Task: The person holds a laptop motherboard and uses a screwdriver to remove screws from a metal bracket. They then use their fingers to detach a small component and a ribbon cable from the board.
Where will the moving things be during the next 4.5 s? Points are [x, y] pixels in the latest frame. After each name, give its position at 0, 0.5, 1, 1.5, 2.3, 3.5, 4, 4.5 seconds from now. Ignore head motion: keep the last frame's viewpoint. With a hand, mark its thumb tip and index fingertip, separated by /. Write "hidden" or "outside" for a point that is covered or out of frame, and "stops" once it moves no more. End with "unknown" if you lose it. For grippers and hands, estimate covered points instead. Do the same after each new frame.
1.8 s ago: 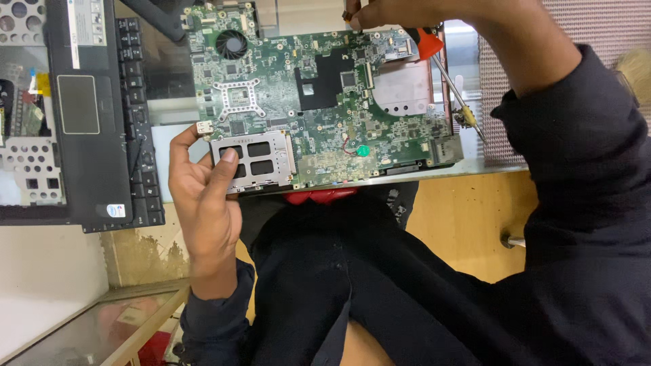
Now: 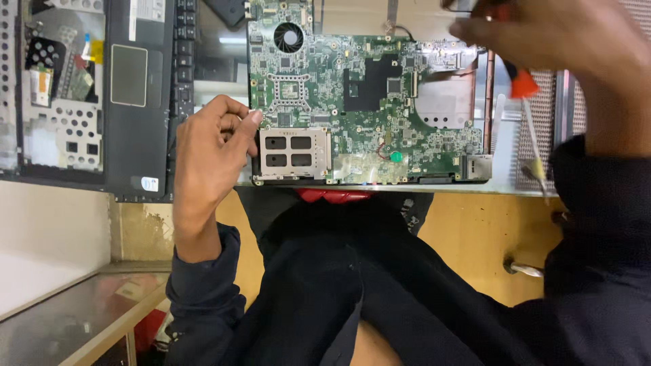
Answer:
green laptop motherboard: [361, 112] [357, 111] [355, 114] [352, 114] [350, 113] [362, 98] [356, 105] [298, 124]
orange and black screwdriver: hidden [520, 232] [505, 227] [501, 229] [501, 231] [629, 226] [620, 182] [455, 202]
left hand: [258, 116]/[253, 131] [251, 119]/[252, 125] [257, 119]/[249, 129] [255, 120]/[243, 123] [251, 166]/[250, 153] [249, 132]/[257, 112] [255, 151]/[263, 123] [239, 133]/[237, 131]

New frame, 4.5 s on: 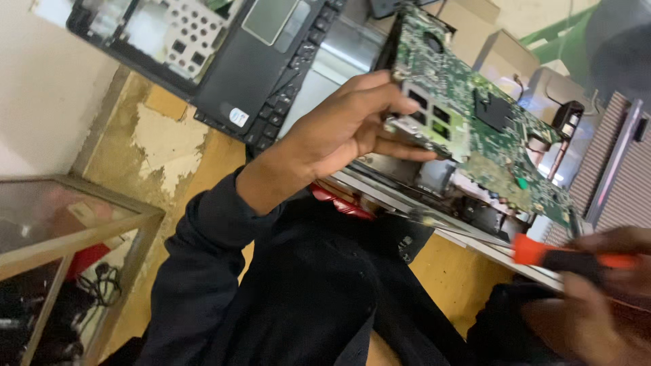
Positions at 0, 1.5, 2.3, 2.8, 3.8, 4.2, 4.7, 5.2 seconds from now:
green laptop motherboard: [480, 127] [409, 71] [402, 75] [398, 75] [398, 75] [400, 75] stops
orange and black screwdriver: [528, 250] [379, 154] [363, 169] [366, 171] [357, 168] stops
left hand: [417, 111]/[403, 108] [418, 90]/[422, 114] [416, 95]/[414, 110] [412, 94]/[412, 106] [412, 95]/[415, 109] [415, 93]/[420, 105] [418, 93]/[416, 104] [418, 93]/[424, 97]
right hand: [570, 269]/[579, 263] [391, 149]/[417, 159] [384, 202]/[384, 174] [396, 206]/[384, 167] [385, 191]/[381, 169] [359, 174]/[384, 155] [355, 174]/[397, 156] [367, 198]/[380, 150]

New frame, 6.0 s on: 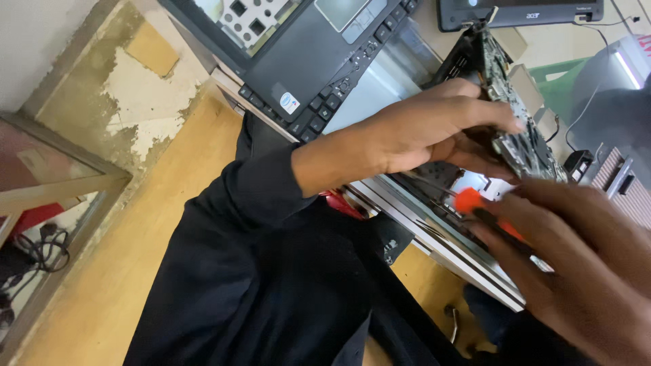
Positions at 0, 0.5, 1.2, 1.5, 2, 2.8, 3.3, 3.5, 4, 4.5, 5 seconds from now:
green laptop motherboard: [514, 114] [558, 172] [510, 175] [511, 177] [517, 178] [478, 166] [481, 168] [483, 169] [502, 174] stops
orange and black screwdriver: [468, 201] [631, 348] [543, 273] [540, 270] [537, 275] [561, 290] [561, 270] stops
left hand: [524, 132]/[506, 124] [498, 160]/[493, 146] [434, 155]/[422, 130] [429, 149]/[418, 133] [433, 146]/[424, 131] [412, 140]/[409, 126] [412, 140]/[408, 125] [413, 141]/[410, 126] [420, 136]/[416, 129] [422, 137]/[416, 128] [422, 146]/[416, 126]
right hand: [483, 245]/[493, 213] [647, 334]/[629, 325] [526, 275]/[556, 272] [528, 274]/[561, 268] [535, 276]/[558, 284] [589, 303]/[600, 311] [597, 289]/[604, 295] [540, 294]/[538, 290] [484, 250]/[494, 251] [488, 251]/[490, 253] [490, 255]/[501, 259]

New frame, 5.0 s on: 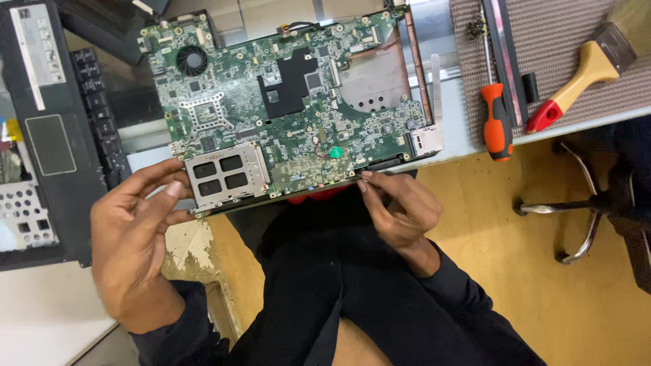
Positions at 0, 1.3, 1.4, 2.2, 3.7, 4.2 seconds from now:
green laptop motherboard: [287, 116] [276, 119] [275, 118] [261, 128] [284, 120] [287, 116]
left hand: [179, 191]/[180, 167] [205, 217]/[190, 204] [202, 215]/[190, 206] [180, 228]/[181, 219] [195, 58]/[230, 49] [189, 31]/[192, 29]
right hand: [362, 182]/[367, 180] [350, 174]/[352, 173] [350, 174]/[351, 172] [350, 177]/[355, 180] [377, 173]/[381, 115] [379, 168]/[386, 117]

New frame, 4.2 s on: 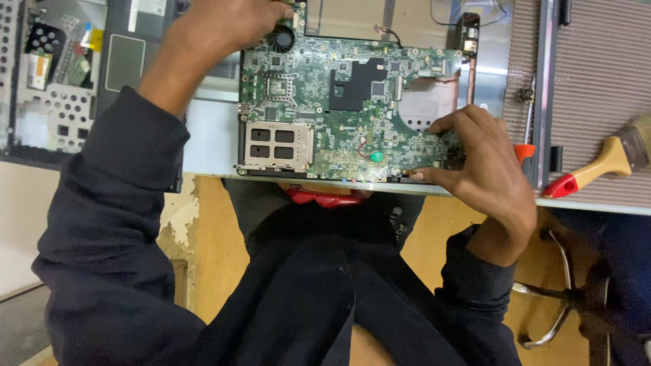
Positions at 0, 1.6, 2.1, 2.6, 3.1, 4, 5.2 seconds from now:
left hand: [285, 13]/[287, 13] outside [275, 5]/[298, 0] [291, 16]/[298, 14] [258, 118]/[237, 107] [355, 185]/[354, 172] [367, 184]/[369, 171]
right hand: [413, 181]/[432, 139] [410, 172]/[423, 136] [406, 174]/[423, 140] [407, 178]/[423, 144] [405, 180]/[414, 142] [402, 171]/[416, 150] [399, 167]/[402, 167]

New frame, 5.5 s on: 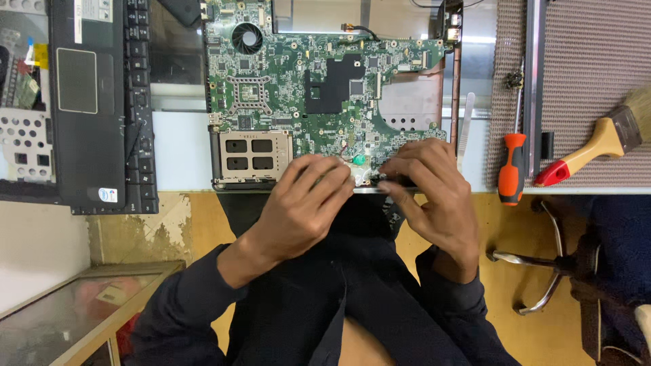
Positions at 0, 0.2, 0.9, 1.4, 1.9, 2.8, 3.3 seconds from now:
left hand: [353, 195]/[354, 188] [349, 192]/[355, 184] [348, 188]/[354, 183] [364, 184]/[365, 154] [362, 181]/[359, 154] [241, 196]/[190, 183] [259, 196]/[237, 182]
right hand: [378, 184]/[380, 174] [371, 193]/[371, 174] [366, 187]/[362, 177] [384, 171]/[403, 121] [383, 163]/[386, 137] [359, 153]/[384, 96] [358, 177]/[379, 90]

